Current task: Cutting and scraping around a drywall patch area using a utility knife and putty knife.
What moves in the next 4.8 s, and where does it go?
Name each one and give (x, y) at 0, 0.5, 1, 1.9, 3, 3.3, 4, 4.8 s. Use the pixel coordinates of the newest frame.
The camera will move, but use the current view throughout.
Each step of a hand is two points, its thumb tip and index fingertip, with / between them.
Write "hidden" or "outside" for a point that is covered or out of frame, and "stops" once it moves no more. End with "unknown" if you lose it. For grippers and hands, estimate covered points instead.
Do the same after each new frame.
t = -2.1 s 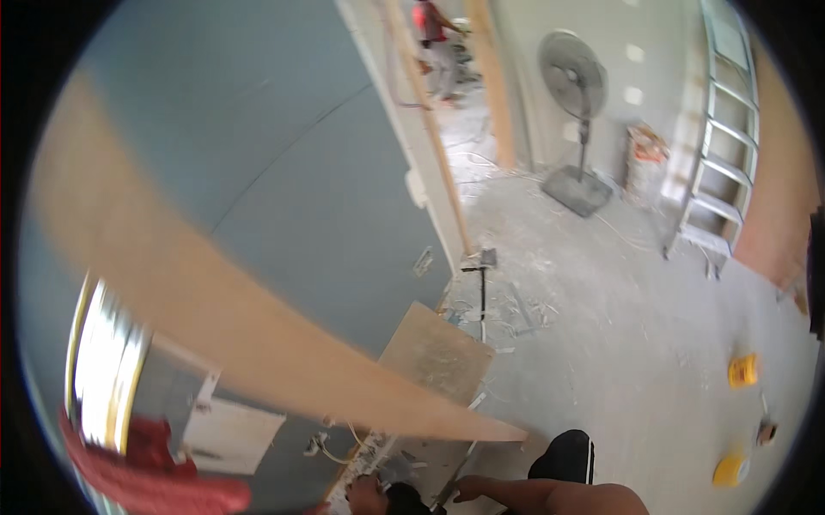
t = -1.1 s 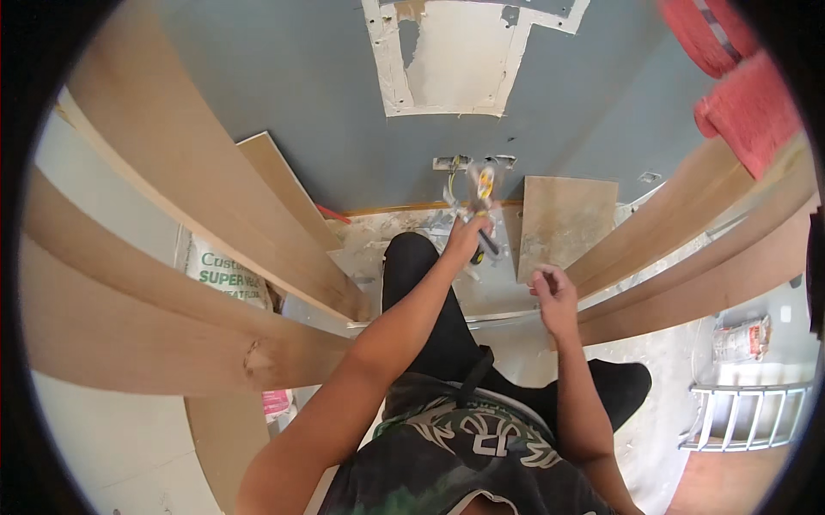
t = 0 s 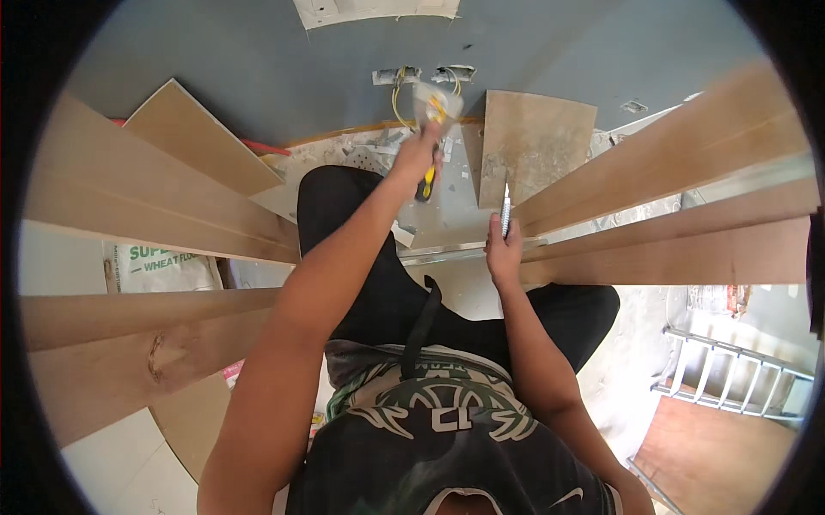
putty knife with black and yellow handle: (431, 139) (429, 73) (428, 65) stops
silver utility knife: (505, 214) (489, 215) (496, 212) (440, 42) (450, 32) (445, 31) (460, 35) (443, 36)
left hand: (438, 119)/(443, 136) (431, 55)/(444, 72) (431, 47)/(443, 64) stops
right hand: (492, 213)/(494, 221) (483, 224)/(479, 235) (493, 217)/(490, 227) (442, 44)/(442, 29) (458, 41)/(458, 24) (453, 37)/(452, 22) (461, 39)/(454, 23) (445, 39)/(438, 25)

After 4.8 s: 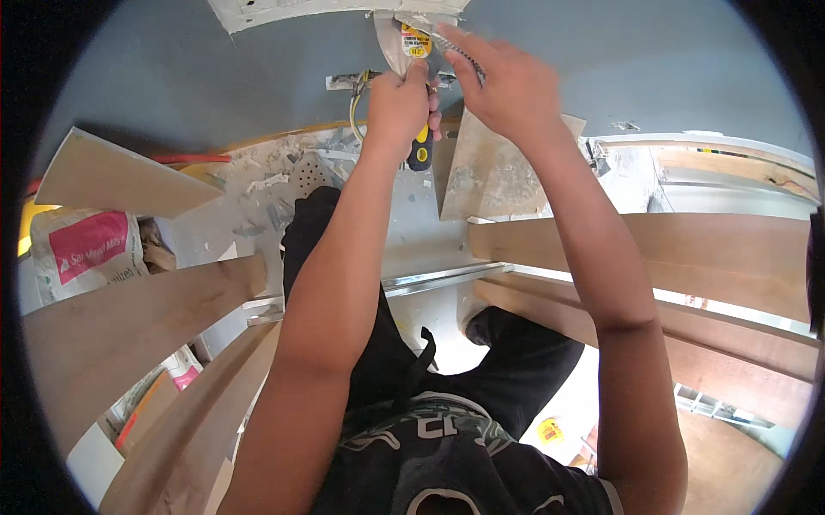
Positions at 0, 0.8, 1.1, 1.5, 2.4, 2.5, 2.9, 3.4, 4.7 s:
silver utility knife: (449, 46) (554, 84) (487, 64) (486, 43) (511, 8) (510, 1) outside hidden (510, 203)
right hand: (451, 52)/(444, 26) (550, 97)/(558, 65) (490, 78)/(497, 56) (479, 49)/(481, 24) (520, 16)/outside (520, 14)/outside (518, 13)/outside outside (506, 208)/(511, 208)

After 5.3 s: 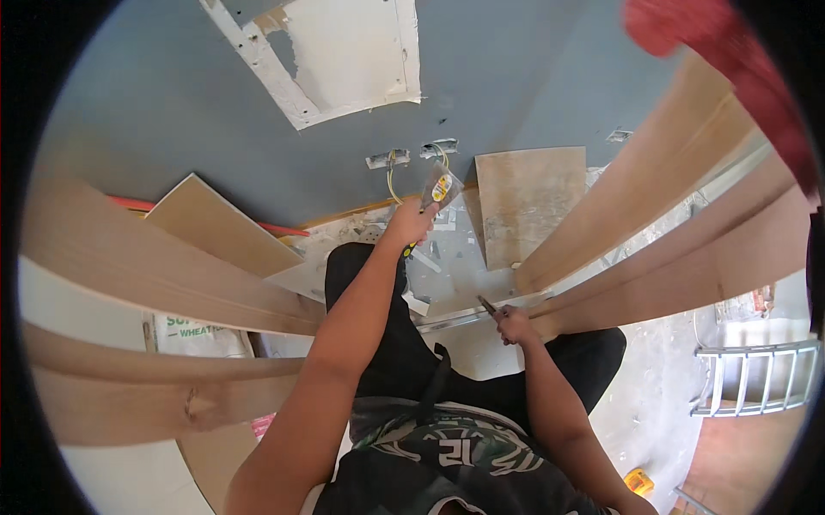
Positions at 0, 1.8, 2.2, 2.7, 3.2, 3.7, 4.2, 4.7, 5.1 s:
putty knife with black and yellow handle: (429, 207) (347, 163) (324, 86) (342, 82) (355, 74) (393, 144) (334, 80) stops
silver utility knife: (494, 313) (508, 283) (508, 290) (485, 289) (485, 284) (515, 288) (505, 285) stops
left hand: (438, 201)/(430, 215) (353, 163)/(348, 158) (339, 78)/(321, 79) (354, 77)/(333, 80) (366, 67)/(346, 67) (398, 135)/(384, 137) (347, 74)/(326, 79) stops
right hand: (495, 309)/(497, 316) (515, 283)/(515, 286) (515, 292)/(517, 295) (493, 293)/(494, 296) (491, 288)/(494, 291) (511, 288)/(515, 299) (502, 289)/(508, 294) stops

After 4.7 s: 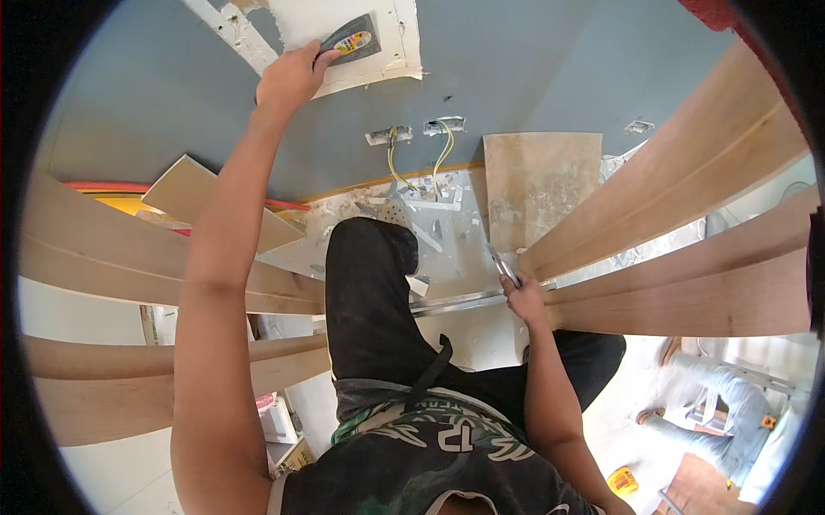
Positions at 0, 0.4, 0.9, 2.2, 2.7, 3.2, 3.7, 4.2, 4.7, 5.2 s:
putty knife with black and yellow handle: (325, 54) (331, 53) (319, 55) (414, 205) (414, 204) (427, 208) (435, 189) (438, 186) (445, 190) (446, 187)
silver utility knife: (507, 270) (506, 269) (503, 267) (510, 296) (502, 296) (496, 213) (285, 11) (280, 19) (265, 33) (270, 27)
left hand: (339, 48)/(318, 50) (345, 47)/(324, 51) (322, 53)/(315, 61) (418, 203)/(417, 205) (424, 205)/(416, 204) (436, 208)/(425, 204) (443, 190)/(435, 189) (445, 187)/(435, 188) (454, 193)/(445, 185) (451, 191)/(440, 189)
right hand: (501, 276)/(509, 281) (502, 273)/(510, 283) (499, 273)/(506, 281) (502, 296)/(515, 295) (499, 294)/(509, 296) (489, 210)/(496, 219) (264, 25)/(291, 22) (274, 28)/(286, 21) (251, 47)/(269, 41) (265, 38)/(286, 37)

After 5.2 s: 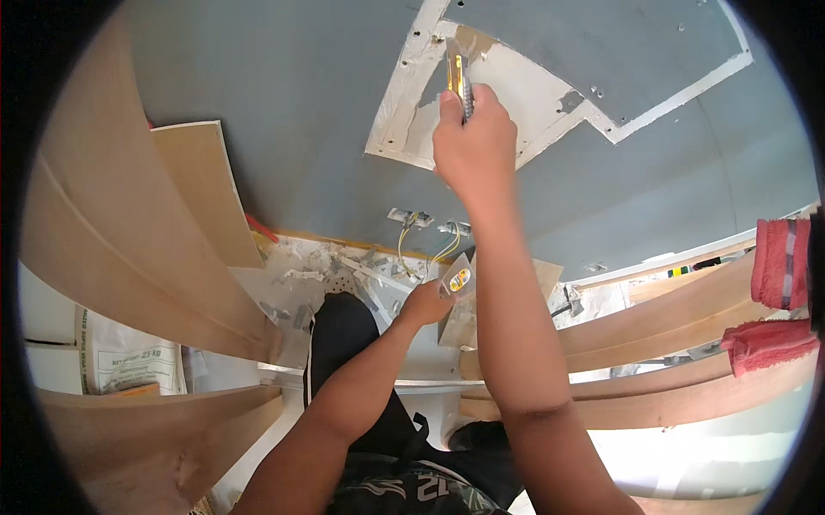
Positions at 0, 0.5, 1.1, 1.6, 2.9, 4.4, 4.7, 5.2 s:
silver utility knife: (460, 88) (442, 84) (466, 87) (504, 104) (486, 69) (474, 92) (478, 86) (465, 80)
right hand: (452, 96)/(459, 107) (435, 90)/(446, 100) (455, 94)/(461, 105) (483, 118)/(491, 123) (466, 55)/(479, 71) (464, 99)/(488, 110) (467, 92)/(492, 102) (454, 81)/(465, 100)

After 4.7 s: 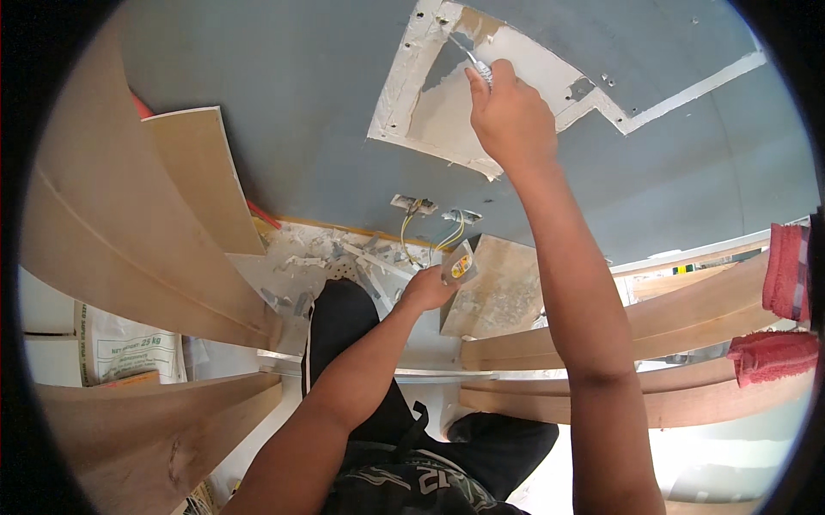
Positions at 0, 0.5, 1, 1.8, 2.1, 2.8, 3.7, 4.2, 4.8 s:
putty knife with black and yellow handle: (449, 277) (451, 277) (455, 280) (455, 279) (450, 279) (432, 260) (416, 219) (447, 91) (469, 99)
silver utility knife: (480, 68) (466, 62) (466, 59) (473, 63) (465, 103) (443, 382) (442, 378) (441, 389) (452, 385)
left hand: (458, 282)/(442, 272) (459, 282)/(442, 273) (463, 284)/(446, 275) (463, 285)/(445, 276) (460, 284)/(444, 277) (443, 254)/(440, 258) (415, 204)/(421, 215) (453, 73)/(455, 98) (470, 79)/(471, 110)
right hand: (469, 74)/(495, 85) (454, 63)/(466, 83) (459, 54)/(469, 89) (462, 61)/(476, 95) (450, 102)/(467, 121) (442, 377)/(446, 380) (437, 371)/(440, 378) (438, 387)/(445, 392) (448, 379)/(453, 384)

